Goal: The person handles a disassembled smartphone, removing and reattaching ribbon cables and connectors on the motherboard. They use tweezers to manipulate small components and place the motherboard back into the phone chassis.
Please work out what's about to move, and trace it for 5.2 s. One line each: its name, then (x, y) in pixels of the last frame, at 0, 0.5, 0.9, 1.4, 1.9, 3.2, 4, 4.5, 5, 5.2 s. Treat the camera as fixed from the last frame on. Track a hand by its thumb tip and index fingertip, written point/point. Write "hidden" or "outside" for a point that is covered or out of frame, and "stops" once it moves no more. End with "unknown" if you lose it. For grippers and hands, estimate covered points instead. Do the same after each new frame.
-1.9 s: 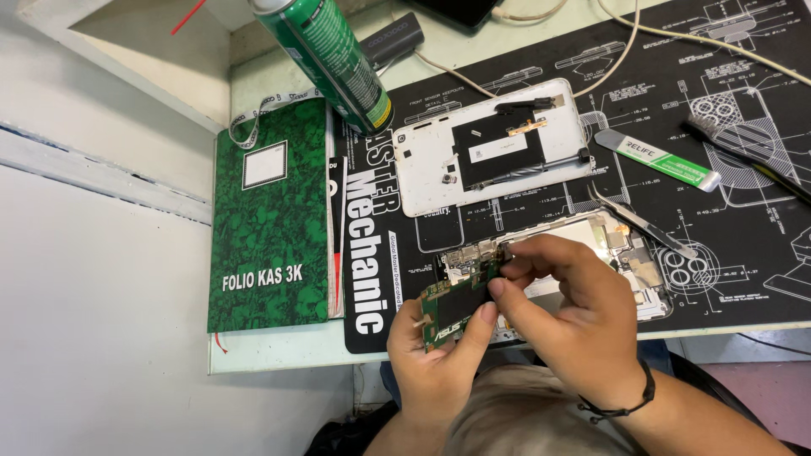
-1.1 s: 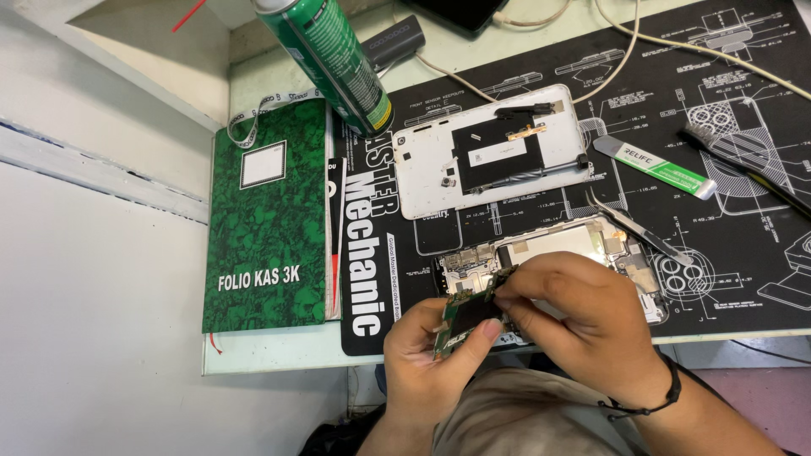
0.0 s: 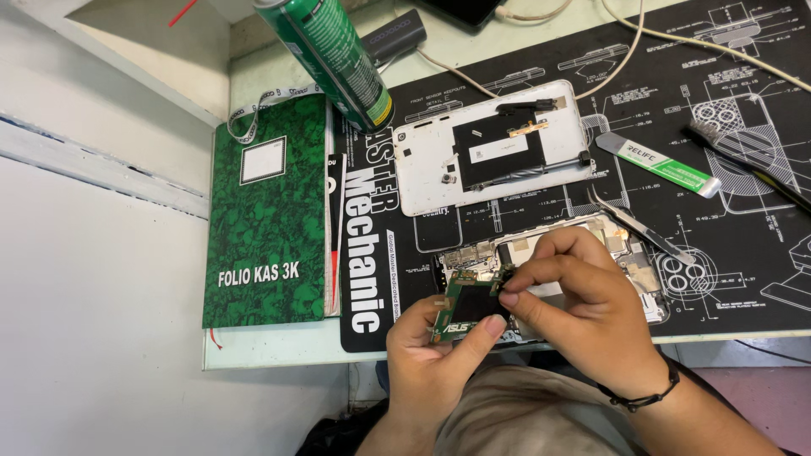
green ASUS motherboard: (471, 305) (475, 311) (473, 318) (489, 317) (493, 315) (497, 312) (462, 291) (461, 287) (470, 297) (466, 293)
left hand: (491, 324)/(480, 304) (493, 332)/(482, 307) (492, 343)/(483, 320) (500, 321)/(475, 325) (500, 317)/(483, 319) (501, 317)/(483, 314) (478, 301)/(466, 289) (462, 302)/(454, 284) (468, 312)/(465, 302) (462, 309)/(457, 294)
right hand: (508, 306)/(511, 286) (510, 310)/(512, 289) (513, 319)/(516, 300) (520, 309)/(547, 253) (517, 294)/(541, 244) (515, 298)/(540, 237) (501, 315)/(529, 273) (521, 307)/(540, 255) (508, 301)/(531, 256) (506, 305)/(523, 258)

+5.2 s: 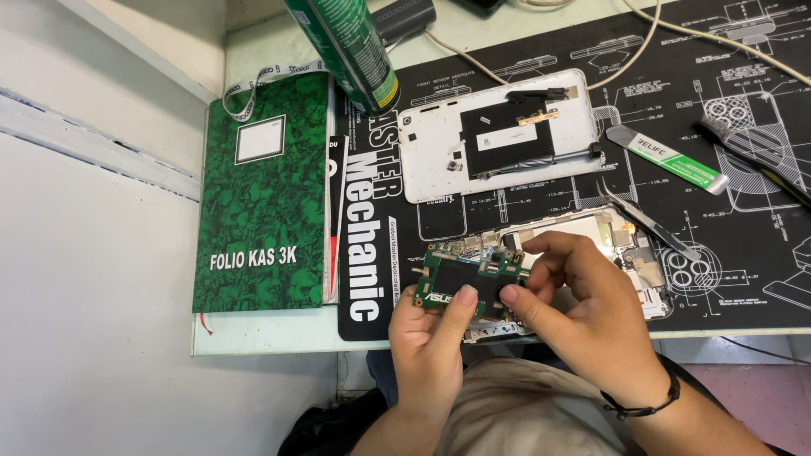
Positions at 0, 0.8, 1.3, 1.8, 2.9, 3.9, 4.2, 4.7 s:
green ASUS motherboard: (469, 281) (470, 274) (488, 280) (471, 277) (476, 277) (474, 279) (425, 251) (424, 254)
tiny black phone component: hidden hidden hidden hidden hidden hidden (535, 209) (455, 145)
left hand: (464, 297)/(459, 282) (479, 296)/(473, 291) (501, 304)/(493, 301) (466, 288)/(470, 271) (476, 288)/(477, 291) (473, 286)/(476, 285) (417, 258)/(423, 255) (417, 264)/(422, 260)
right hand: (510, 294)/(528, 248) (504, 270)/(513, 259) (510, 273)/(514, 263) (526, 288)/(513, 260) (521, 307)/(516, 284) (518, 308)/(525, 291) (539, 215)/(542, 207) (468, 145)/(463, 139)

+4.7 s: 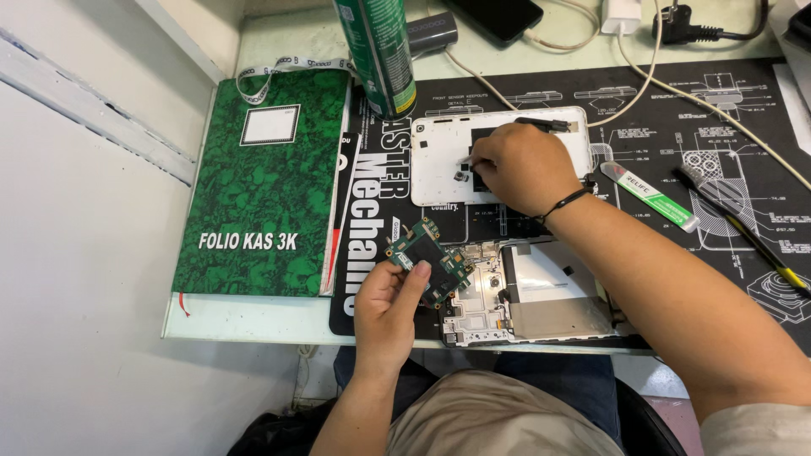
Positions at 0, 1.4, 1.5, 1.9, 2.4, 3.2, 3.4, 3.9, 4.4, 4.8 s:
green ASUS motherboard: (430, 261) (529, 171) (527, 173) (529, 183) (527, 188) (528, 191) (527, 186) (525, 185) (535, 174) (500, 176)
left hand: (422, 270)/(426, 267) (509, 193)/(496, 189) (506, 194)/(493, 190) (515, 219)/(494, 139) (514, 220)/(496, 151) (514, 221)/(498, 151) (514, 224)/(497, 146) (511, 218)/(495, 144) (457, 164)/(478, 150) (485, 182)/(466, 134)
right hand: (478, 167)/(474, 161) (581, 187)/(588, 139) (581, 191)/(589, 139) (587, 198)/(580, 143) (588, 199)/(574, 152) (587, 199)/(572, 153) (589, 198)/(579, 147) (585, 196)/(576, 152) (578, 184)/(584, 164) (554, 208)/(553, 179)

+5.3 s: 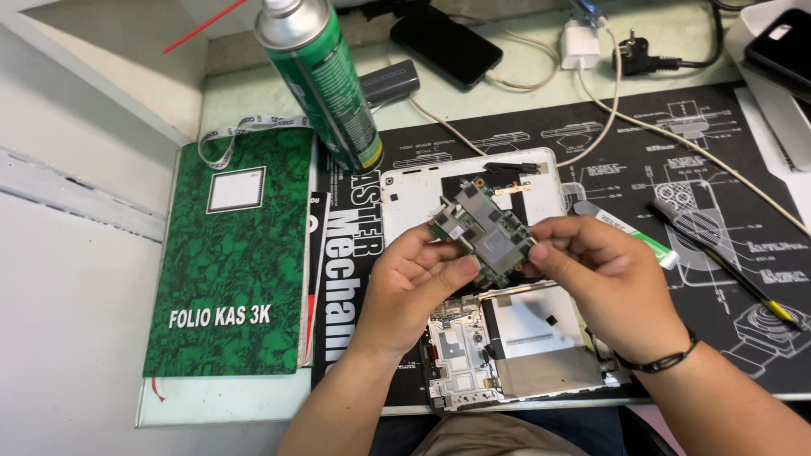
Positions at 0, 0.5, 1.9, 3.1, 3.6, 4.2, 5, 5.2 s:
green ASUS motherboard: (484, 232) (548, 307) (432, 197) (405, 194) (404, 192) (402, 195) (405, 196) (424, 201)
open phone chassis: (520, 345) (520, 345) (520, 345) (522, 357) (523, 369) (524, 371) (471, 216) (477, 208)
curved metal tweezers: hidden (631, 293) (653, 267) (676, 295) stops
left hand: (467, 266)/(466, 228) (527, 319)/(537, 296) (407, 209)/(391, 189) (385, 199)/(372, 186) (387, 200)/(373, 186) (384, 201)/(371, 190) (378, 203)/(362, 189) (398, 208)/(383, 191)
right hand: (535, 253)/(526, 237) (730, 254)/(738, 236) (671, 293)/(673, 273) (551, 423)/(476, 311) (549, 431)/(477, 323) (552, 429)/(470, 331) (486, 265)/(450, 185) (485, 257)/(451, 185)

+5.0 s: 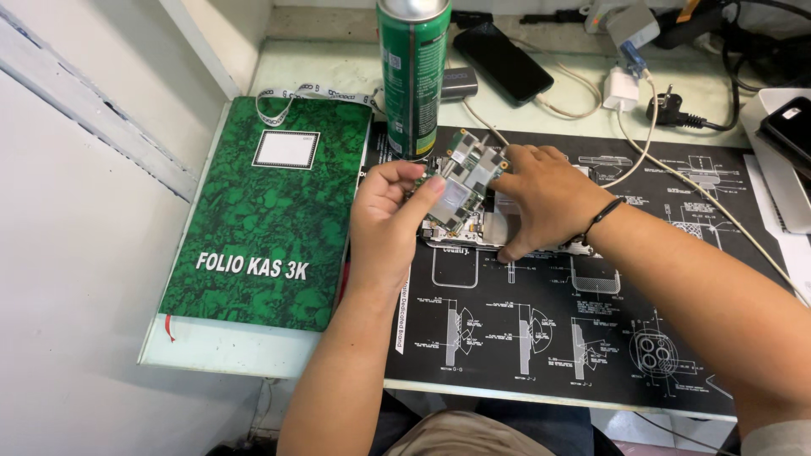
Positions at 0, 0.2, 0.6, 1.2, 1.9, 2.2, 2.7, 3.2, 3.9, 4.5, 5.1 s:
green ASUS motherboard: (461, 181) (477, 189) (505, 243) (535, 305) (534, 315) (539, 316) (535, 321) (521, 324) (530, 323) stops
black and yellow toothbrush: hidden hidden hidden (734, 286) (585, 380) (585, 376) (580, 371) (593, 353) (598, 345) (600, 352) (627, 365)
left hand: (436, 182)/(421, 167) (453, 191)/(439, 174) (487, 240)/(480, 220) (530, 303)/(528, 277) (530, 320)/(530, 296) (530, 323)/(544, 279) (527, 320)/(535, 283) (536, 322)/(526, 292) (526, 334)/(525, 301) (525, 334)/(525, 301) (532, 341)/(536, 300)
right hand: (509, 262)/(486, 184) (508, 256)/(486, 185) (572, 237)/(573, 172) (731, 302)/(730, 286) (580, 410)/(544, 373) (593, 406)/(568, 386) (597, 415)/(568, 379) (591, 379)/(579, 354) (603, 383)/(595, 368) (593, 390)/(576, 363) (625, 400)/(619, 370)

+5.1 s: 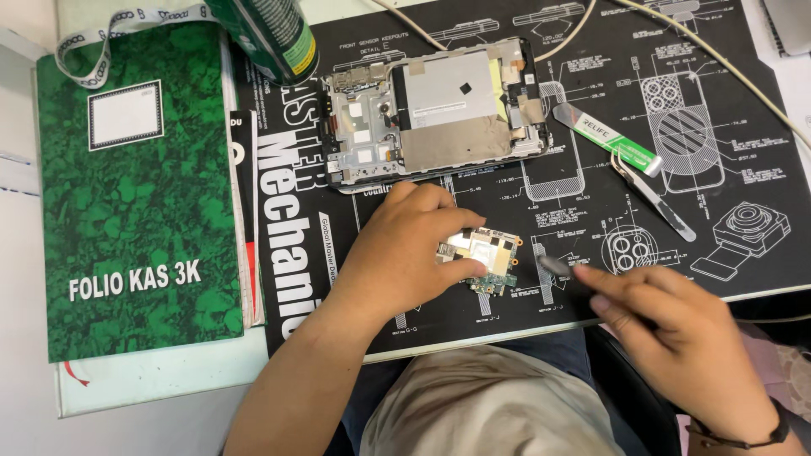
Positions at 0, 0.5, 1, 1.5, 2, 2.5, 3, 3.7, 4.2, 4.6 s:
green ASUS motherboard: (482, 257) (492, 258) (493, 264) (493, 263) (493, 265) (494, 264) (495, 266) (499, 247) (501, 252) (505, 255)
black and yellow toothbrush: (593, 281) (615, 267) (535, 325) (570, 270) (560, 281) (536, 306) (488, 327) (558, 274) (587, 273) (576, 261)
left hand: (480, 276)/(479, 224) (506, 273)/(482, 228) (491, 253)/(482, 231) (489, 254)/(479, 232) (491, 254)/(479, 233) (492, 250)/(483, 224) (502, 254)/(512, 224) (485, 253)/(483, 221) stops
right hand: (596, 309)/(587, 278) (616, 296)/(610, 259) (549, 344)/(527, 326) (576, 292)/(570, 280) (576, 313)/(554, 290) (551, 332)/(537, 325) (502, 352)/(464, 315) (587, 304)/(549, 266) (596, 297)/(567, 259) (599, 292)/(567, 256)

